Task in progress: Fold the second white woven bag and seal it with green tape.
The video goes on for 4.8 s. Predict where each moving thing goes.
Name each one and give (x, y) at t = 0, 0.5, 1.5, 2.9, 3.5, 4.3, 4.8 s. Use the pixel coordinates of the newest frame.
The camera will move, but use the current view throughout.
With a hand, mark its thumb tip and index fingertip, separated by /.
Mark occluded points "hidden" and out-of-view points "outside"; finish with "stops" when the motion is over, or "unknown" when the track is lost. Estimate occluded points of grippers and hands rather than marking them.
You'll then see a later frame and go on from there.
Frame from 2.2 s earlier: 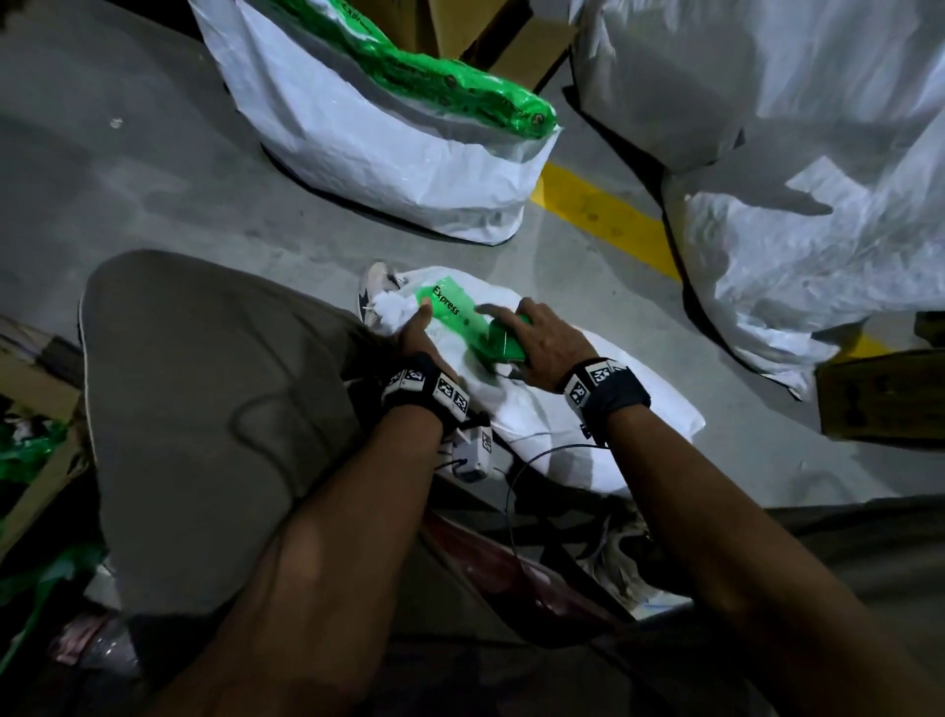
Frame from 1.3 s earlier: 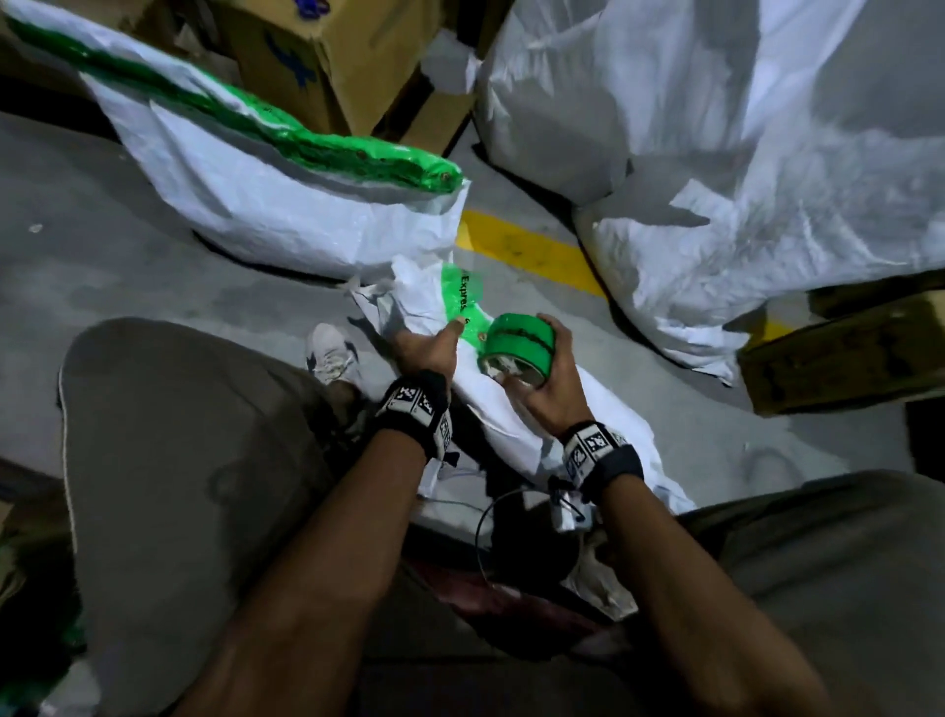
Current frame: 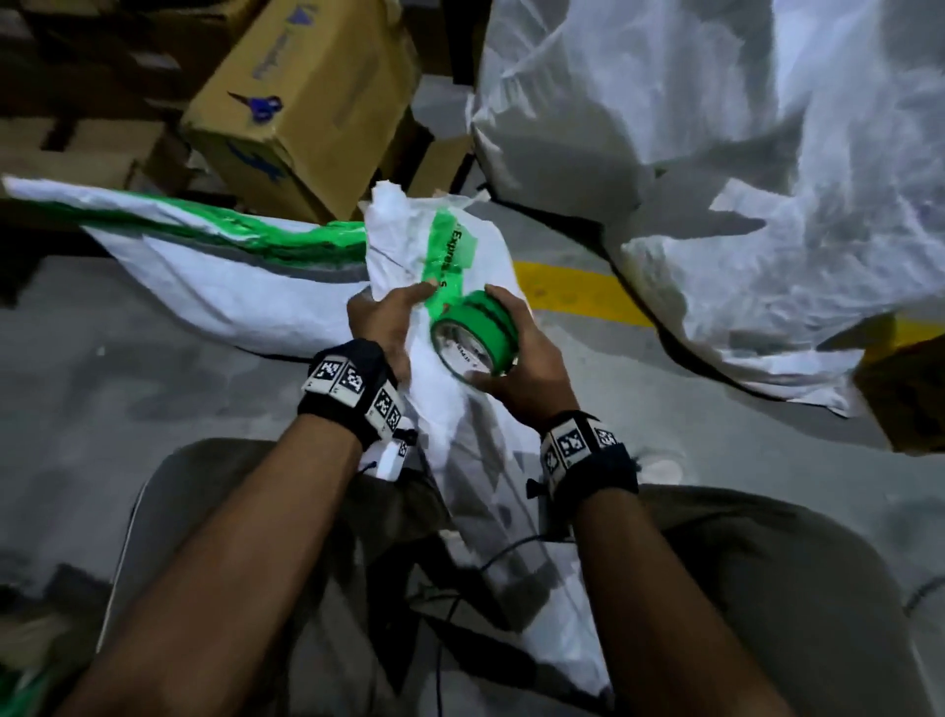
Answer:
white woven bag: (480, 436) (465, 458) (469, 438) (464, 437) stops
green tape roll: (474, 337) (447, 345) (483, 329) (494, 345) (464, 318) (481, 336) (474, 358)
left hand: (443, 282)/(416, 291) (388, 288)/(383, 292) (409, 285)/(403, 275) (399, 284)/(377, 289) (412, 259)/(407, 268) (400, 268)/(386, 280) (423, 286)/(423, 298)
right hand: (466, 382)/(488, 297) (452, 380)/(449, 298) (452, 243)/(460, 244) (424, 319)/(438, 287) (440, 338)/(422, 252) (482, 271)/(465, 271) (443, 332)/(431, 302)

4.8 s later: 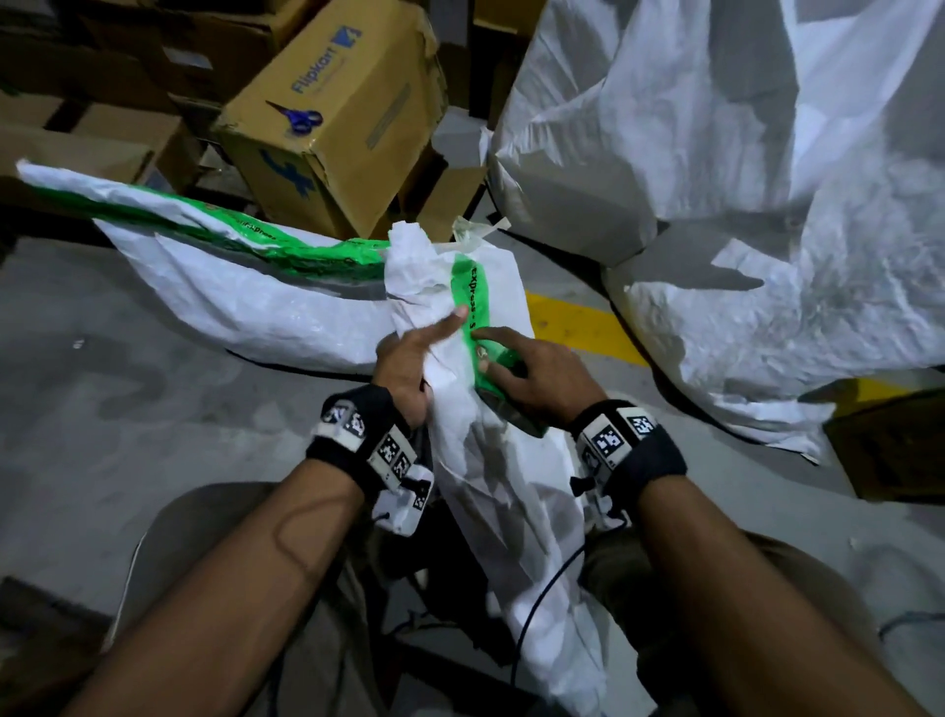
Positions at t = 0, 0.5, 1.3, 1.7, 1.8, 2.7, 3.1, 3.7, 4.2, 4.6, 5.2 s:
white woven bag: (502, 458) (498, 456) (489, 472) (488, 493) (491, 487) (468, 440) (461, 417) (463, 427) (470, 433) (467, 422) (470, 423)
green tape roll: (512, 387) (507, 379) (534, 458) (501, 442) (501, 433) (511, 497) (486, 493) (499, 475) (495, 542) (491, 537) (503, 506)
left hand: (475, 315)/(465, 324) (470, 336)/(439, 342) (465, 336)/(438, 359) (481, 403)/(448, 413) (476, 393)/(444, 407) (475, 385)/(456, 385) (466, 442)/(440, 435) (450, 417)/(431, 411) (474, 436)/(452, 426) (481, 487)/(443, 491) (453, 412)/(431, 437)
right hand: (485, 360)/(473, 330) (483, 367)/(503, 341) (501, 446)/(497, 375) (473, 448)/(498, 404) (472, 441)/(500, 402) (488, 481)/(475, 416) (463, 492)/(451, 417) (509, 492)/(492, 433) (485, 535)/(466, 460) (483, 526)/(479, 431) (517, 523)/(493, 450)

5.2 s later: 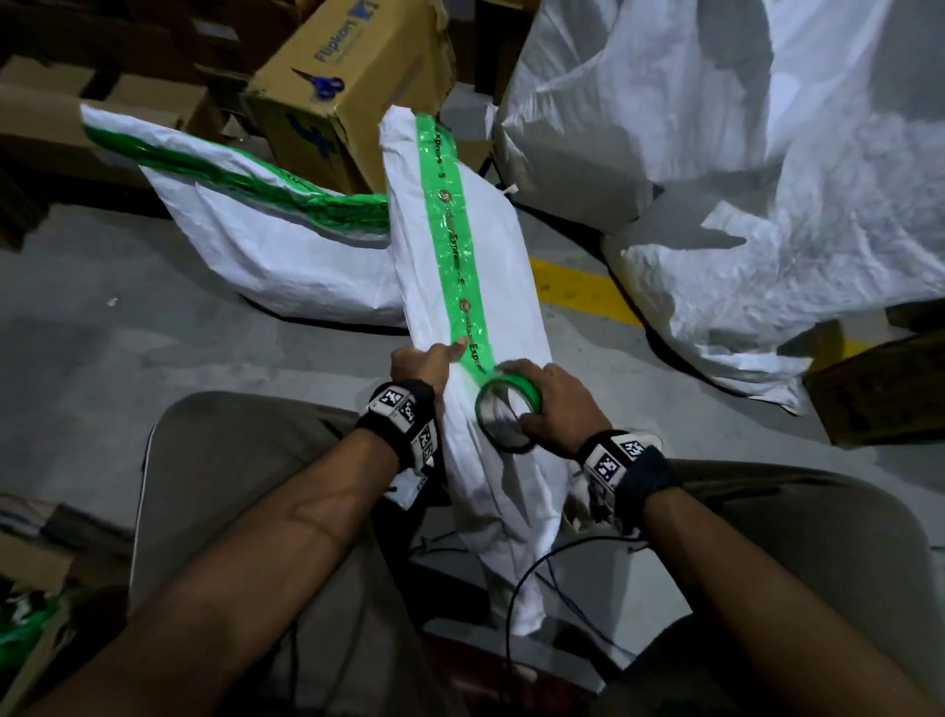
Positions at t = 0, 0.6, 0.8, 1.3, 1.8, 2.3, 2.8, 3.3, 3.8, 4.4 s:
white woven bag: (480, 347) (484, 344) (479, 360) (483, 350) (480, 344) (503, 381) (507, 386) (531, 366) (560, 390) (534, 364)
green tape roll: (508, 411) (506, 463) (516, 464) (506, 445) (528, 517) (516, 529) (519, 489) (555, 525) (574, 521) (564, 461)
left hand: (465, 336)/(445, 361) (495, 404)/(495, 390) (506, 425)/(493, 410) (491, 395)/(468, 391) (493, 371)/(477, 365) (519, 458)/(520, 425) (502, 422)/(489, 403) (539, 377)/(527, 357) (599, 450)/(588, 413) (543, 358)/(527, 353)
right hand: (520, 422)/(500, 367) (507, 456)/(489, 385) (508, 450)/(494, 376) (514, 466)/(525, 405) (513, 483)/(502, 409) (503, 501)/(513, 420) (535, 499)/(532, 429) (551, 497)/(557, 408) (566, 496)/(578, 429) (563, 472)/(573, 398)

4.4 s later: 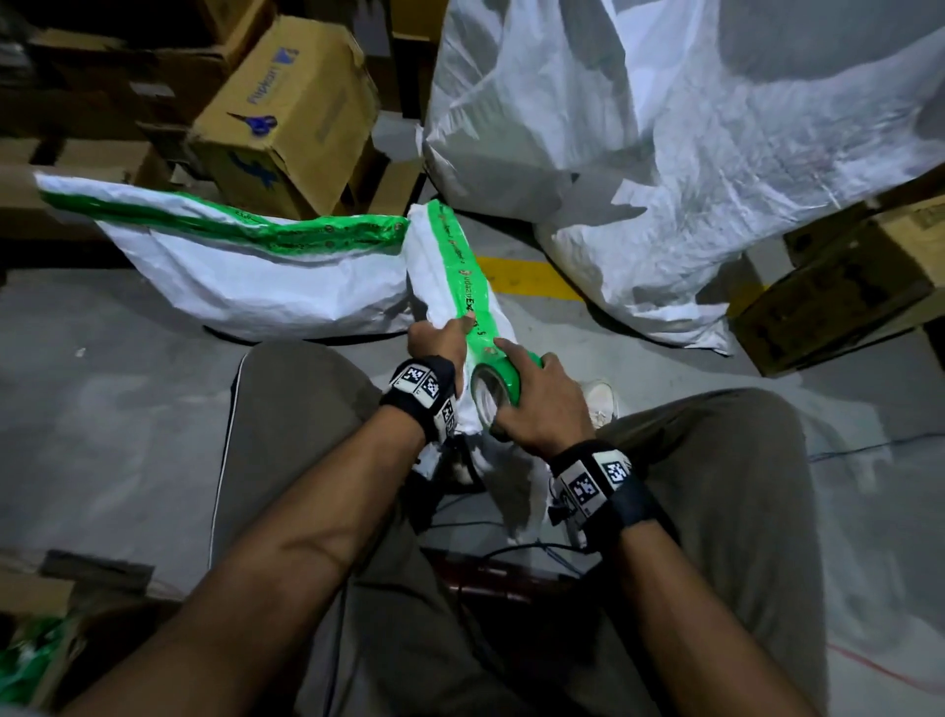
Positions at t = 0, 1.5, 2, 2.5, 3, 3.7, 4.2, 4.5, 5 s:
white woven bag: (470, 325) (475, 332) (485, 340) (496, 361) (588, 324) (658, 305) (541, 365) (495, 353) (461, 297)
green tape roll: (499, 392) (512, 446) (505, 415) (551, 402) (676, 263) (925, 74) (641, 115) (512, 173) (438, 171)
left hand: (475, 317)/(463, 318) (514, 352)/(517, 345) (478, 312)/(477, 318) (530, 358)/(536, 337) (625, 229)/(613, 230) (821, 25)/(788, 34) (566, 132)/(545, 134) (465, 179)/(454, 184) (408, 161)/(397, 178)
right hand: (499, 399)/(499, 340) (499, 437)/(521, 343) (498, 391)/(531, 342) (544, 391)/(576, 354) (657, 258)/(724, 213) (885, 73)/outside (606, 146)/(667, 49) (489, 193)/(540, 131) (430, 177)/(452, 135)

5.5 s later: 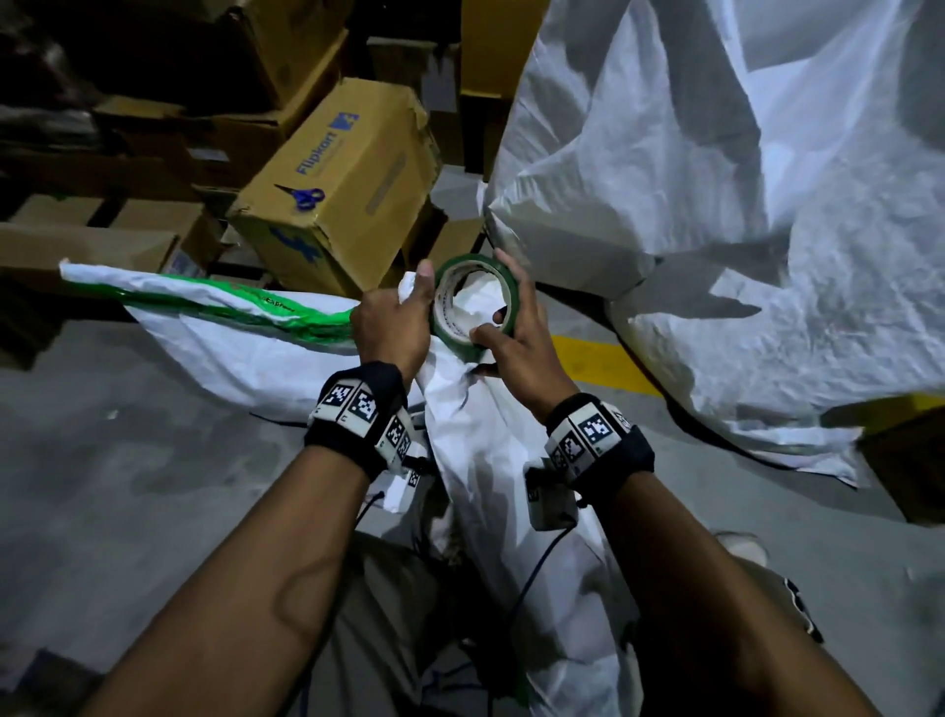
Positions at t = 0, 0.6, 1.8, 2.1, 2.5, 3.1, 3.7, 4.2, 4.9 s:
white woven bag: (517, 495) (515, 491) (473, 431) (477, 417) (482, 431) (485, 454) (478, 453) (485, 475) (495, 484)
green tape roll: (474, 303) (469, 437) (480, 498) (477, 493) (485, 491) (501, 576) (502, 535) (524, 647) (519, 603)
left hand: (426, 256)/(425, 314) (364, 262)/(376, 310) (435, 350)/(431, 366) (459, 418)/(467, 434) (424, 379)/(417, 412) (458, 375)/(466, 396) (448, 437)/(435, 450) (455, 411)/(451, 429) (495, 507)/(480, 523)
right hand: (475, 337)/(490, 250) (460, 413)/(437, 336) (462, 475)/(423, 403) (465, 471)/(466, 422) (468, 487)/(469, 443) (472, 541)/(467, 462) (513, 538)/(500, 471) (493, 603)/(488, 505) (491, 563)/(478, 516)

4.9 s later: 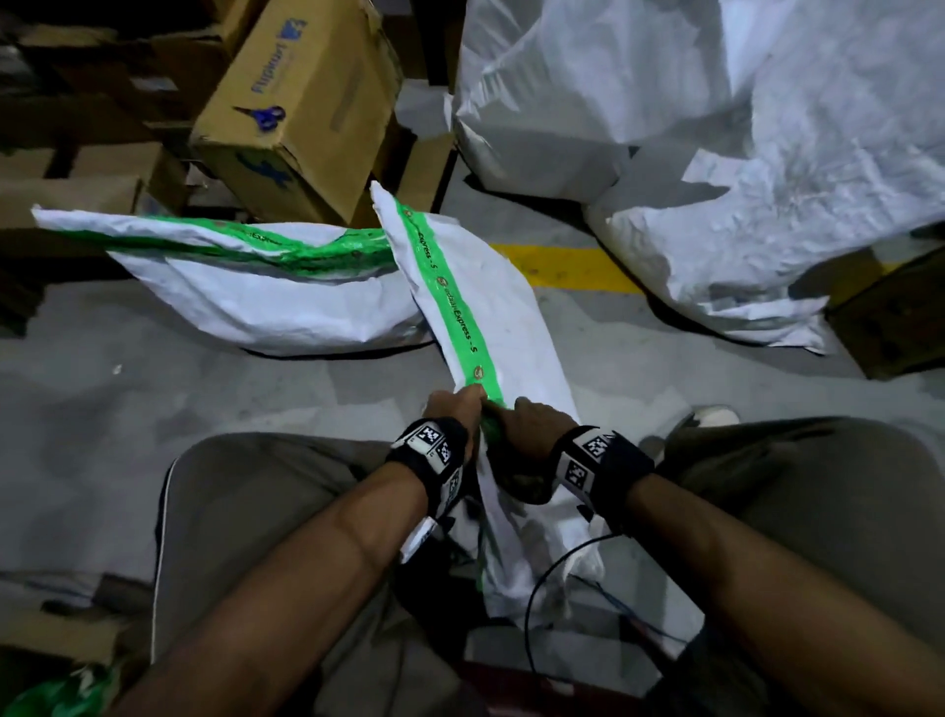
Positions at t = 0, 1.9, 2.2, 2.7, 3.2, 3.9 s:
white woven bag: (487, 370) (500, 347) (510, 343) (505, 347) (500, 363) (498, 367)
green tape roll: (517, 461) (582, 483) (553, 464) (568, 467) (569, 477) (557, 479)
left hand: (488, 387)/(477, 408) (487, 338)/(488, 334) (502, 327)/(521, 344) (487, 375)/(505, 386) (478, 360)/(500, 382) (518, 423)/(503, 415)
right hand: (489, 431)/(475, 397) (558, 443)/(532, 382) (551, 445)/(526, 374) (570, 435)/(542, 388) (541, 464)/(524, 383) (536, 460)/(517, 408)

